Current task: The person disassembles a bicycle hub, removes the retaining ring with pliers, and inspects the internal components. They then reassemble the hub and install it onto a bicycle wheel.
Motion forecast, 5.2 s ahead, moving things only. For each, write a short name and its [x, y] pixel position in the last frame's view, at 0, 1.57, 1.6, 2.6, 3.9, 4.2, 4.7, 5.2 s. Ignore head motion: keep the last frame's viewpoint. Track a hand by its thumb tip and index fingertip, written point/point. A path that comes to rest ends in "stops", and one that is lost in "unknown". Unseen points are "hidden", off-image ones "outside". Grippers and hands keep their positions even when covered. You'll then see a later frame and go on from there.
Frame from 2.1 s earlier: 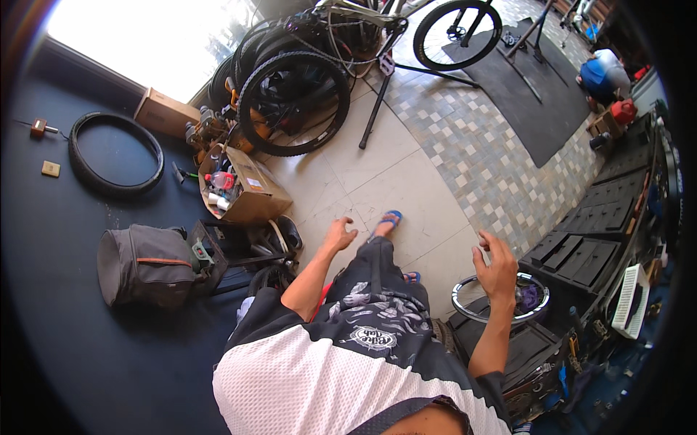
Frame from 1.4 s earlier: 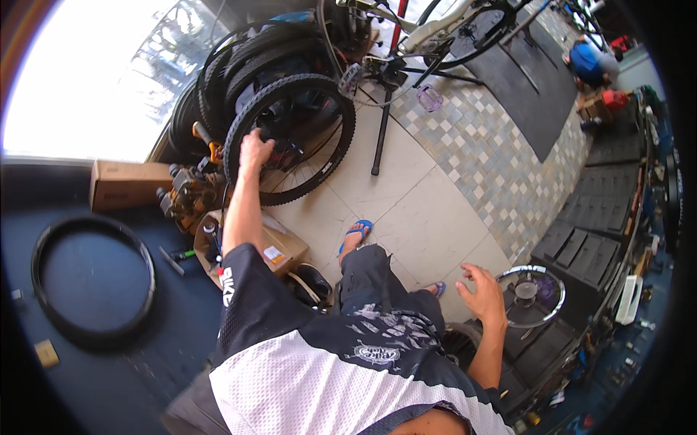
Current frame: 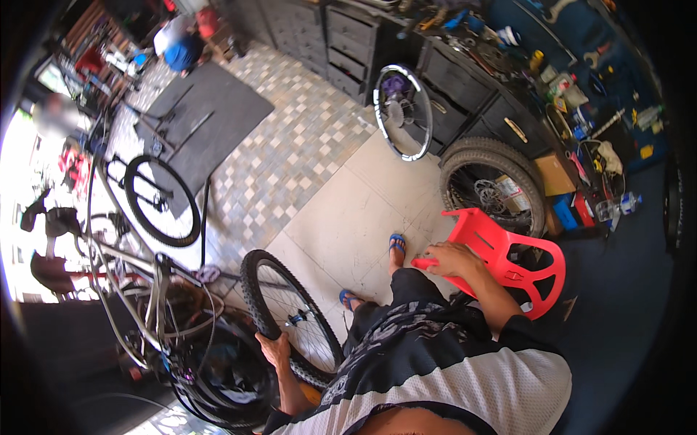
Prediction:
black bicycle wheel with knobby tire: [296, 319] [403, 103] [403, 105] [413, 116] [432, 125] [440, 130] stops
left hand: [283, 333]/[261, 332] [300, 107]/[309, 110] [300, 109]/[309, 111] [304, 116]/[311, 120] [301, 123]/[307, 129] [296, 130]/[299, 135] [302, 122]/[301, 129] [298, 129]/[299, 134]
right hand: [428, 271]/[428, 254] [461, 107]/[472, 98] [461, 108]/[472, 99] [432, 78]/[430, 62] [432, 79]/[431, 64] [432, 81]/[434, 67] stops

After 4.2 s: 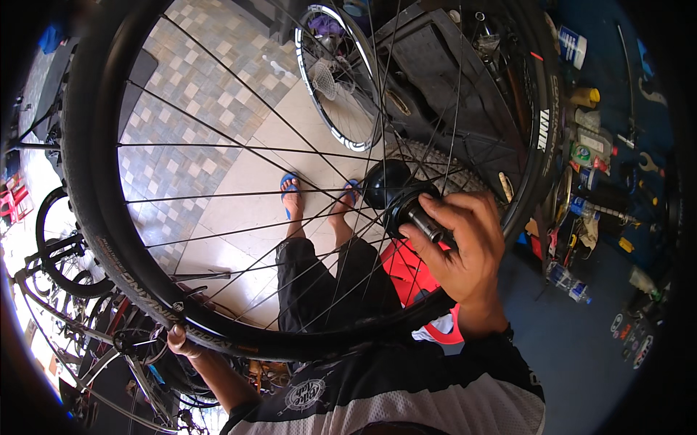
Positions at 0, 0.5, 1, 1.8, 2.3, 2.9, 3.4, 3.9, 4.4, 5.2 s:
black bicycle wheel with knobby tire: [394, 190] [396, 190] [395, 191] [385, 184] [382, 179] [390, 186] [399, 185] [401, 183] stops
left hand: [176, 329]/[175, 282] [177, 330]/[173, 278] [176, 326]/[174, 278] [173, 312]/[181, 270] [157, 274]/[117, 259] [367, 220]/[349, 180] [380, 216]/[360, 185] [377, 213]/[361, 185] [377, 212]/[359, 186] [375, 206]/[360, 182]
right hand: [407, 229]/[427, 200] [407, 230]/[426, 201] [405, 234]/[434, 213] [381, 241]/[428, 213] [376, 229]/[412, 209] [382, 230]/[414, 216] [398, 244]/[432, 209] [394, 239]/[423, 188] [393, 236]/[415, 188] [393, 227]/[410, 183]

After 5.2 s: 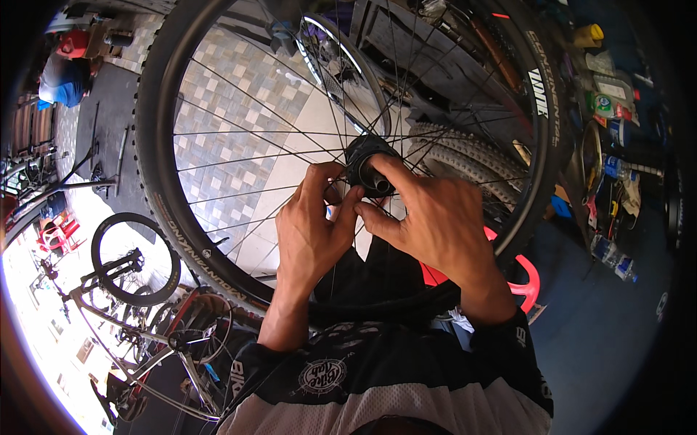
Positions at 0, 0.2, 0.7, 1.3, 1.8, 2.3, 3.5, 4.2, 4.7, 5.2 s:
black bicycle wheel with knobby tire: [371, 163] [371, 164] [369, 163] [367, 161] [369, 160] [372, 158] [359, 145] [359, 147] [363, 148] [366, 148]
cylindrical metal freehub body: hidden hidden hidden hidden hidden hidden [554, 101] [565, 88] [552, 122] [523, 159]
left hand: [355, 192]/[337, 172] [353, 190]/[337, 171] [359, 188]/[337, 170] [348, 180]/[332, 170] [348, 177]/[330, 169] [360, 175]/[335, 163] [344, 178]/[320, 152] [349, 180]/[325, 152] stops
right hand: [373, 209]/[382, 166] [369, 211]/[382, 165] [378, 205]/[381, 159] [374, 190]/[386, 157] [370, 192]/[390, 161] [407, 206]/[431, 151] [540, 100]/[553, 89] [557, 94]/[562, 90] [567, 144]/[556, 116] [545, 179]/[514, 132]

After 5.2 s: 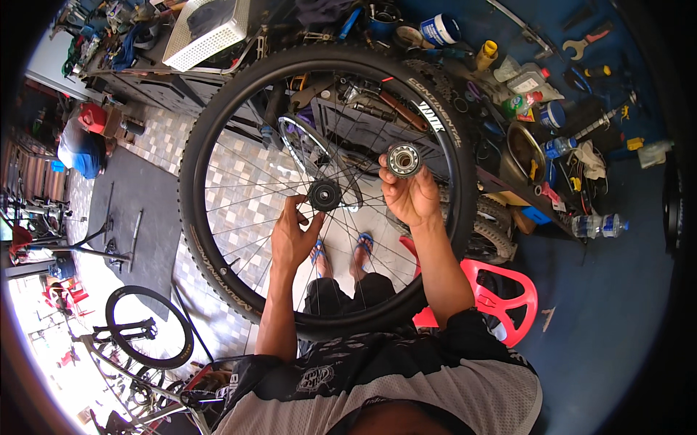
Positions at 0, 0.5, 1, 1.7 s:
cylindrical metal freehub body: [404, 161] [375, 175] [345, 186] [339, 193]
right hand: [424, 166]/[394, 149] [380, 188]/[369, 159] [346, 202]/[340, 174] [341, 206]/[336, 178]

